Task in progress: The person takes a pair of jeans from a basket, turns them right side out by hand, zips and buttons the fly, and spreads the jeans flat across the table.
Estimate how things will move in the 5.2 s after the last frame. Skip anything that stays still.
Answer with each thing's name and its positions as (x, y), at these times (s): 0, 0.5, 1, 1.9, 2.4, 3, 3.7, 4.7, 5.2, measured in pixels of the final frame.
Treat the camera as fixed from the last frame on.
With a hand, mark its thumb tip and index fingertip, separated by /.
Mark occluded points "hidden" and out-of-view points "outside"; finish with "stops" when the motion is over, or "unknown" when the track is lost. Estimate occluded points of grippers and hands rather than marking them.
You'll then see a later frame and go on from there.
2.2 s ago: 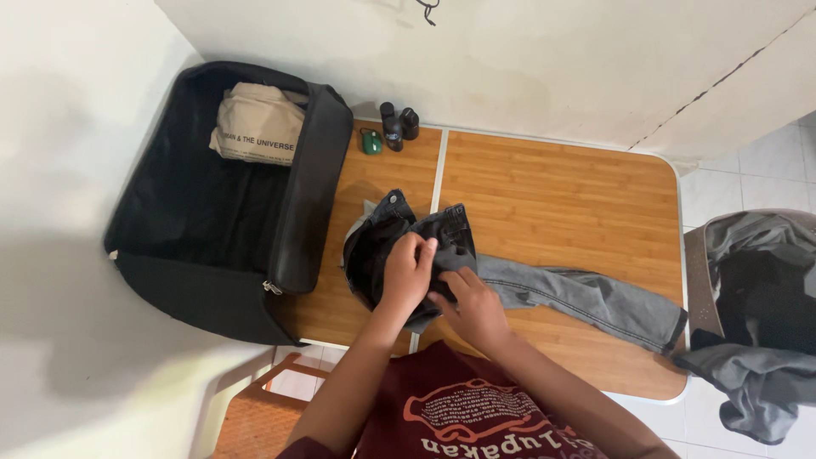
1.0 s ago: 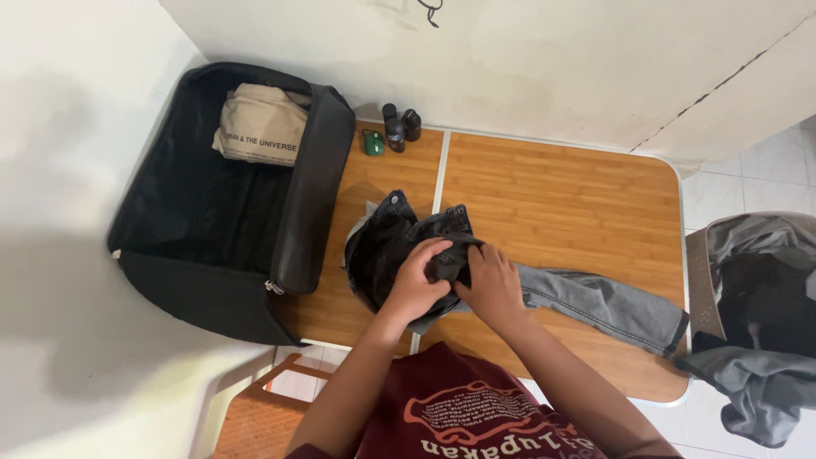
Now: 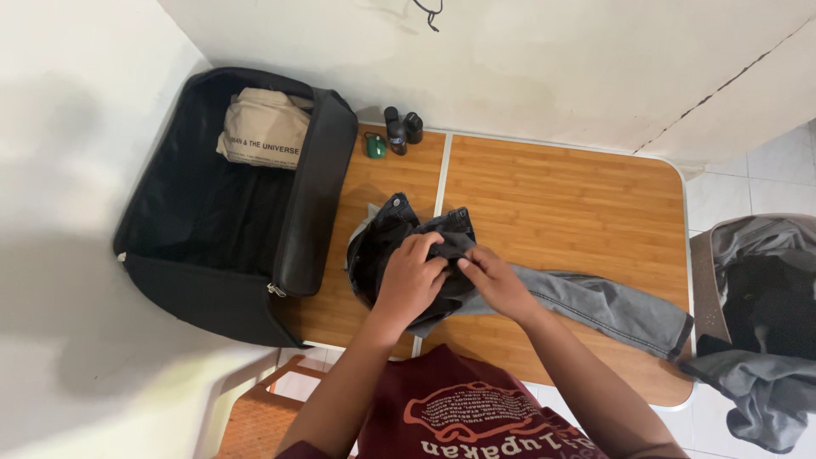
dark grey jeans: (456, 275) (450, 271) (445, 270) (452, 272) (454, 270) (460, 276) (474, 270) (481, 244) (487, 242)
left hand: (446, 273)/(442, 265) (406, 239)/(414, 239) (431, 248)/(433, 253) (419, 238)/(413, 241) (422, 263)/(424, 238) (348, 275)/(325, 266) (314, 297)/(315, 297) (393, 307)/(371, 281) (417, 272)/(410, 259)
right hand: (459, 263)/(466, 269) (462, 298)/(470, 238) (448, 271)/(459, 256) (489, 247)/(463, 251) (463, 290)/(479, 226) (530, 282)/(530, 297) (704, 220)/(711, 232) (577, 202)/(565, 211) (478, 281)/(481, 290)

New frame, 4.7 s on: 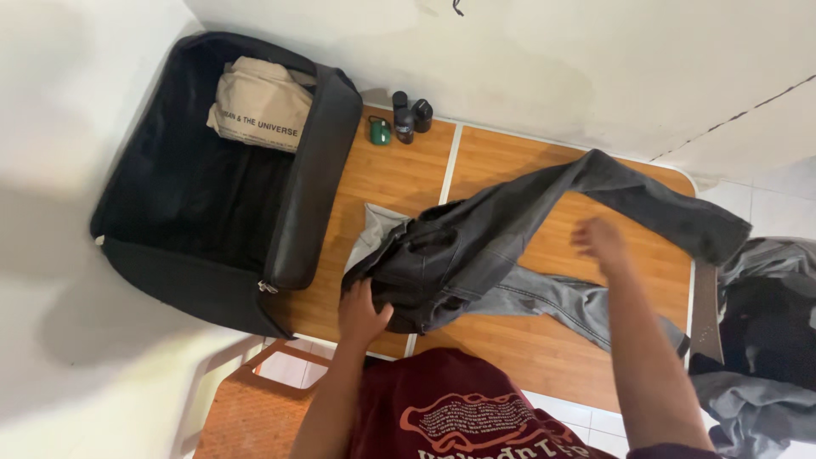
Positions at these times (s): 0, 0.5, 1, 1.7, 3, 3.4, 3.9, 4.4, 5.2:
dark grey jeans: (485, 249) (491, 247) (503, 259) (490, 267) (474, 267) (486, 258) (488, 254) (490, 257) (438, 245)
left hand: (389, 306)/(367, 277) (417, 274)/(410, 259) (443, 321)/(442, 316) (405, 279)/(402, 271) (429, 244)/(428, 240) (433, 302)/(434, 302) (426, 291)/(422, 290) (426, 311)/(424, 302) (334, 278)/(326, 270)
right hand: (590, 214)/(576, 221) (478, 286)/(479, 293) (457, 296)/(470, 292) (518, 280)/(521, 289) (426, 329)/(444, 289) (446, 305)/(453, 294) (442, 314)/(446, 309) (435, 324)/(451, 310) (412, 273)/(398, 263)

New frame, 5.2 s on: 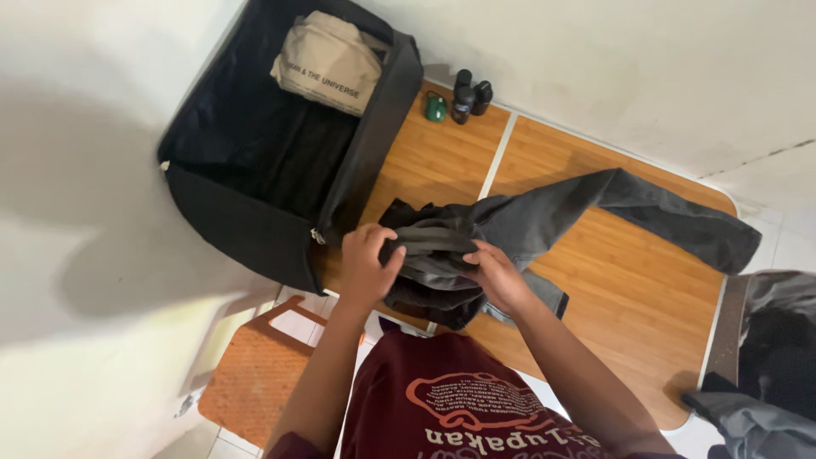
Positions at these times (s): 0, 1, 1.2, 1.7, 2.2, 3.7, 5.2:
dark grey jeans: (505, 232) (487, 251) (489, 249) (464, 287) (452, 284) (500, 245) (496, 250)
left hand: (400, 247)/(393, 238) (398, 255)/(389, 233) (410, 248)/(396, 235) (392, 284)/(379, 254) (416, 263)/(398, 254) (403, 263)/(380, 234) (409, 228)/(405, 223)
right hand: (471, 256)/(457, 245) (416, 295)/(411, 247) (423, 292)/(426, 240) (438, 245)/(435, 253) (436, 217)/(437, 233) (436, 230)/(434, 239) (418, 270)/(435, 257)

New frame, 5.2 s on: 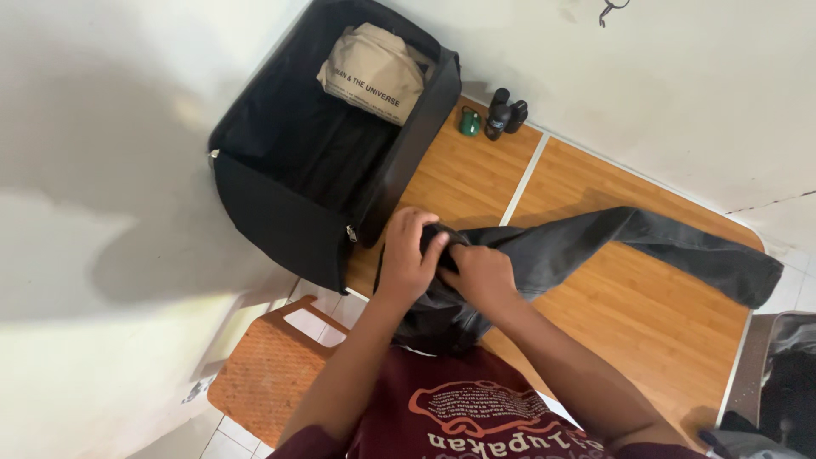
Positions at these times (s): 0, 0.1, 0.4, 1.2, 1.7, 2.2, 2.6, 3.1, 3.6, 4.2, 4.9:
left hand: (443, 234)/(439, 229) (446, 246)/(432, 229) (423, 270)/(415, 250) (412, 240)/(405, 241) (420, 246)/(419, 240) (421, 207)/(426, 183) (435, 254)/(436, 248) (412, 249)/(409, 251) (430, 276)/(429, 270) (413, 279)/(414, 244) (424, 234)/(414, 236)
right hand: (444, 277)/(461, 266) (450, 267)/(463, 262) (456, 261)/(464, 266) (469, 274)/(480, 269) (460, 272)/(468, 252) (448, 257)/(456, 249) (441, 261)/(442, 242) (427, 286)/(433, 287) (444, 292)/(459, 265) (452, 272)/(451, 266) (458, 273)/(452, 262)

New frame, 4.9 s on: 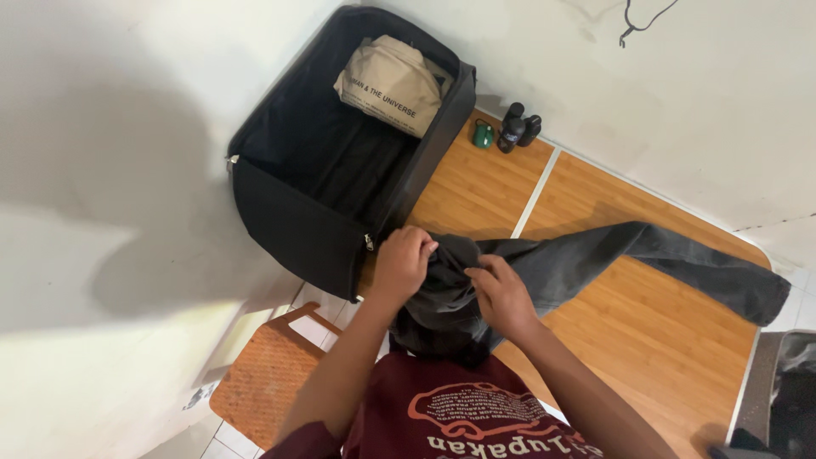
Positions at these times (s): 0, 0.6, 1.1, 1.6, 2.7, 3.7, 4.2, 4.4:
dark grey jeans: (533, 273) (524, 275) (523, 275) (537, 271) (537, 270) (544, 264) (546, 266) (509, 298)
left hand: (438, 243)/(428, 245) (444, 251)/(441, 252) (443, 293)/(428, 257) (430, 273)/(421, 260) (427, 242)/(431, 240) (427, 284)/(411, 245) (430, 260)/(426, 254) (407, 252)/(415, 249)
right hand: (471, 284)/(466, 272) (454, 306)/(462, 284) (468, 287)/(465, 263) (472, 269)/(481, 259) (457, 264)/(458, 254) (464, 242)/(468, 257) (462, 247)/(469, 257) (470, 237)/(472, 245)

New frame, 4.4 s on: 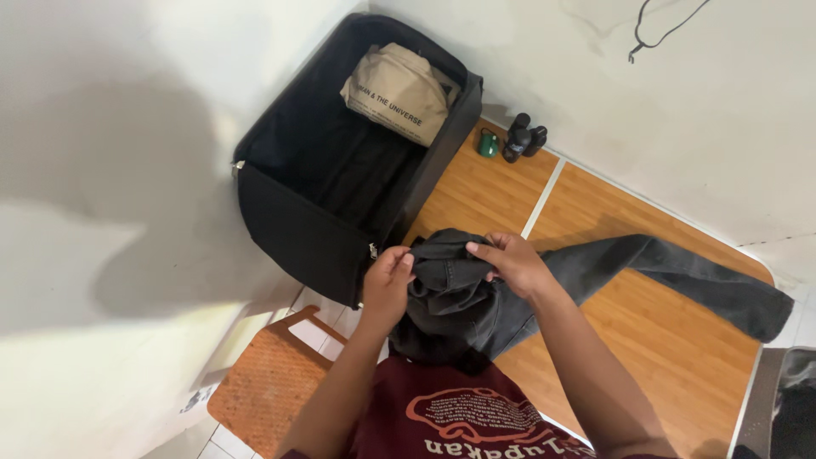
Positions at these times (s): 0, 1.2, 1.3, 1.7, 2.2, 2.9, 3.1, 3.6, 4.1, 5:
dark grey jeans: (507, 306) (531, 281) (531, 281) (501, 315) (519, 276) (500, 291) (531, 276) (541, 280) (533, 288) (499, 313)
left hand: (408, 257)/(416, 255) (426, 269)/(434, 264) (426, 277)/(434, 265) (407, 279)/(407, 268) (405, 264)/(406, 266) (419, 271)/(415, 270) (418, 270)/(417, 268) (434, 269)/(437, 265) (444, 254)/(449, 252) (437, 242)/(440, 228)
right hand: (470, 245)/(472, 253) (454, 280)/(459, 268) (454, 271)/(456, 266) (465, 249)/(452, 254) (430, 267)/(436, 249) (503, 218)/(496, 227) (447, 273)/(455, 275) (488, 238)/(470, 252) (474, 263)/(477, 261) (504, 248)/(502, 250)

